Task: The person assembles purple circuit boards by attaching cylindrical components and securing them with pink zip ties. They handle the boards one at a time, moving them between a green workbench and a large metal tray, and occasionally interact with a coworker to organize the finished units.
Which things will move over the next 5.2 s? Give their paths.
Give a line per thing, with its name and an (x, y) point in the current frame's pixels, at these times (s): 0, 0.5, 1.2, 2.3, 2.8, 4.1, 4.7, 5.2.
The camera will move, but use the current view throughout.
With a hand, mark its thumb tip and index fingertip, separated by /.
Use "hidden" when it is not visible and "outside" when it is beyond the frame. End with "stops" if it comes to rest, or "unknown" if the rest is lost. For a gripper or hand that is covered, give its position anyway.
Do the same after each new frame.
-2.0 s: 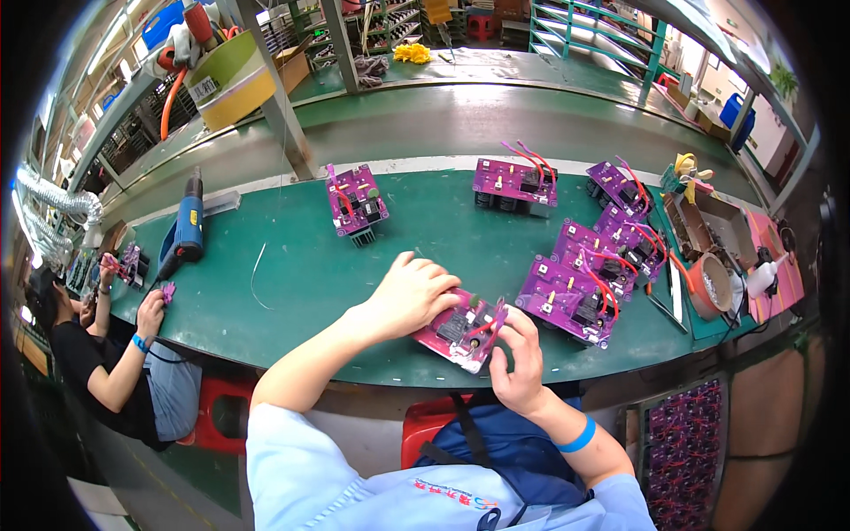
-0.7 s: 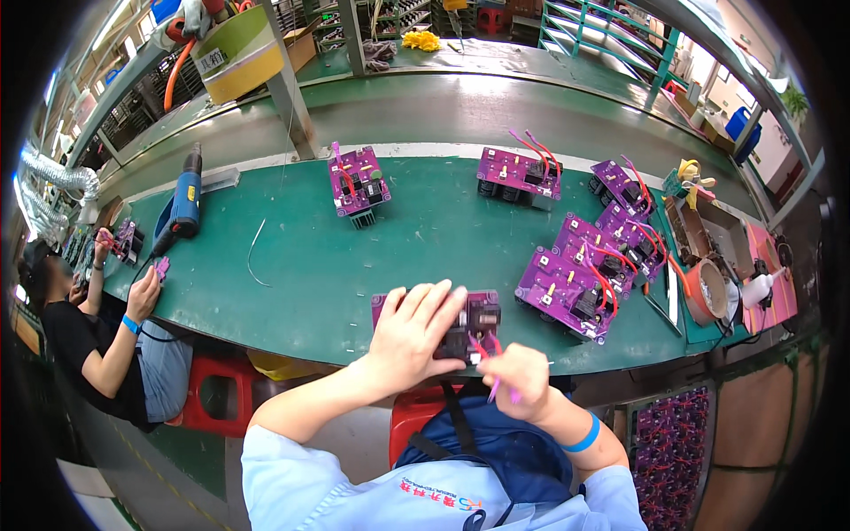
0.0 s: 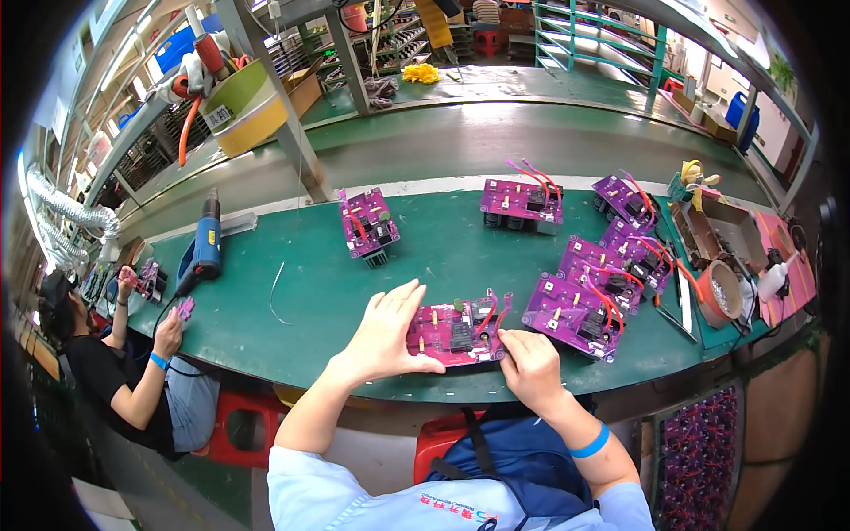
purple circuit board with red wires: (449, 333) (443, 336) (442, 334) (432, 304) (427, 287) (501, 240) stops
left hand: (438, 373)/(423, 287) (407, 356)/(382, 290) (458, 375)/(450, 302) (423, 277)/(435, 283) (422, 260)/(450, 267) (507, 266)/(513, 229) (346, 214)/(342, 201) (368, 233)/(367, 235)
right hand: (506, 353)/(504, 331) (507, 361)/(514, 354) (494, 358)/(495, 343) (497, 358)/(498, 347) (496, 359)/(493, 352) stops

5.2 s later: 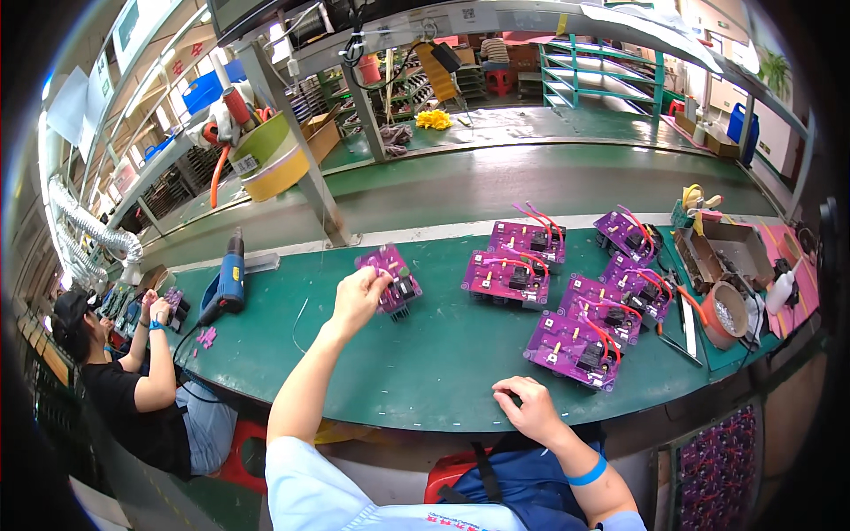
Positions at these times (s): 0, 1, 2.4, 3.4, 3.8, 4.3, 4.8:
purple circuit board with red wires: (389, 279) (423, 373) (429, 362) stops
left hand: (384, 277)/(384, 279) (452, 402)/(453, 352) (378, 354)/(382, 334) (405, 401)/(395, 376) (404, 403)/(392, 374) (422, 400)/(414, 346) (399, 353)/(389, 326)
right hand: (497, 396)/(498, 389) (477, 397)/(474, 386) (479, 372)/(495, 326) (460, 380)/(470, 337) stops

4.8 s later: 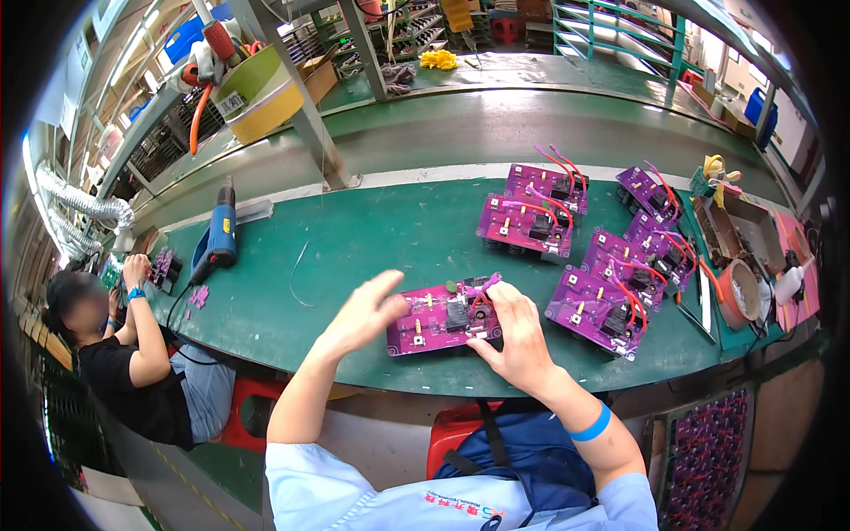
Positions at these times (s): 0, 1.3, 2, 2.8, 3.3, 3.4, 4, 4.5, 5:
purple circuit board with red wires: (442, 319) (438, 310) (460, 298) (463, 284) (461, 306) (475, 307) (458, 312) hidden hidden
purple circuit board with red wires: (660, 250) (660, 250) (660, 250) (660, 250) (660, 250) (660, 250) (660, 250) (638, 231) (657, 220)
left hand: (407, 306)/(395, 276) (438, 299)/(444, 280) (470, 271)/(462, 287) (467, 269)/(462, 278) (462, 280)/(462, 281) (463, 300)/(475, 272) (440, 323)/(451, 305) (461, 300)/(462, 265) (428, 311)/(458, 276)
right hand: (475, 340)/(491, 285) (484, 339)/(505, 294) (499, 329)/(523, 290) (504, 334)/(520, 292) (516, 383)/(520, 360) (569, 377)/(592, 350) (641, 241)/(642, 229) (616, 231)/(630, 216) (626, 230)/(644, 205)

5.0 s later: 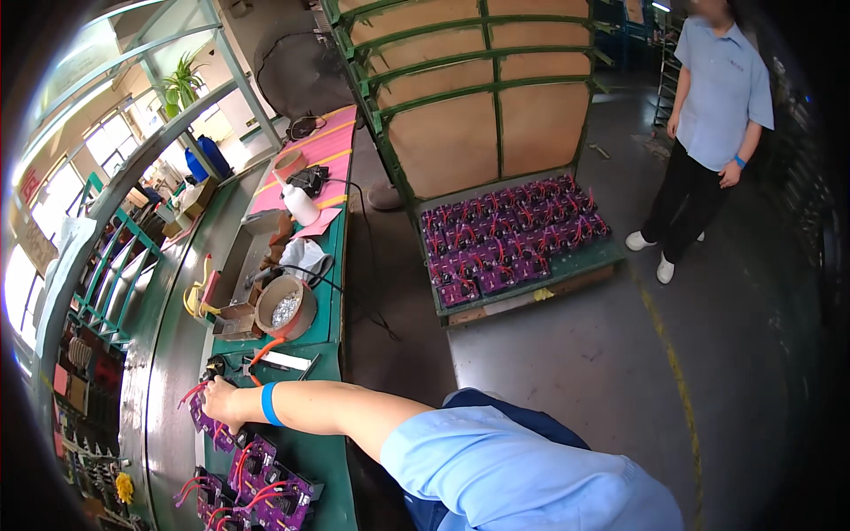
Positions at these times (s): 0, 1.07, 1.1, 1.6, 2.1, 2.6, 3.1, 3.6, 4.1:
purple circuit board with red wires: hidden hidden hidden (506, 381) (529, 376) (494, 372) (497, 367) (488, 370) (485, 369)
purple circuit board with red wires: (216, 418) (456, 379) (471, 373) (603, 379) (599, 400) (599, 401) (593, 396) (586, 396) (583, 397)
left hand: outside outside outside (505, 410)/(541, 348) (532, 398)/(549, 348) (498, 390)/(497, 355) (507, 379)/(504, 353) (490, 391)/(487, 354) (483, 391)/(490, 351)
right hand: (237, 430)/(217, 406) (492, 362)/(430, 362) (501, 368)/(443, 363) (614, 393)/(581, 380) (606, 411)/(580, 403) (615, 404)/(584, 403) (610, 400)/(583, 396) (598, 399)/(582, 398) (592, 396)/(577, 393)

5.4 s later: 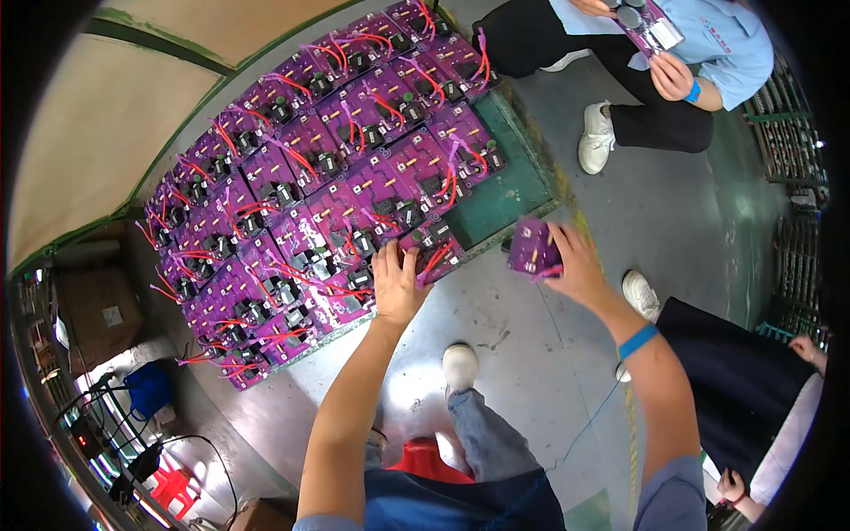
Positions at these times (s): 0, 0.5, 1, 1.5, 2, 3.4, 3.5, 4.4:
purple circuit board with red wires: (534, 248) (490, 220) (490, 213) (498, 210) stops
purple circuit board with red wires: (466, 143) (466, 143) (466, 143) (466, 143) (466, 143) (466, 143) (468, 146) (453, 155)
left hand: (427, 286)/(415, 248) (421, 288)/(414, 250) (422, 260)/(431, 244) (455, 196)/(446, 177) (454, 172)/(441, 167) (492, 150)/(472, 110) (507, 170)/(511, 137) (478, 186)/(465, 150)
right hand: (547, 276)/(551, 223) (518, 227)/(491, 199) (520, 222)/(506, 190) (490, 477)/(496, 456) (487, 475)/(493, 455) (476, 476)/(484, 462) (475, 476)/(482, 463) (480, 471)/(486, 458)

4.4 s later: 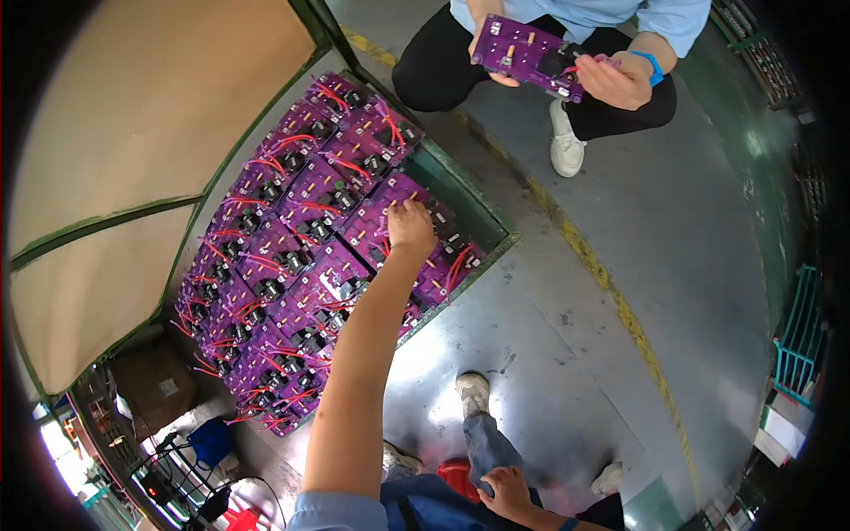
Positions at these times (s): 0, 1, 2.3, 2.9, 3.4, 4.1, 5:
left hand: (433, 240)/(412, 208) (444, 230)/(430, 200) (397, 520)/(392, 510) (399, 517)/(396, 508) outside/(408, 519) (415, 528)/(412, 518) (404, 517)/(404, 507)
right hand: (478, 492)/(482, 481) (483, 494)/(488, 483) (466, 497)/(471, 488) (380, 453)/(382, 439) unknown

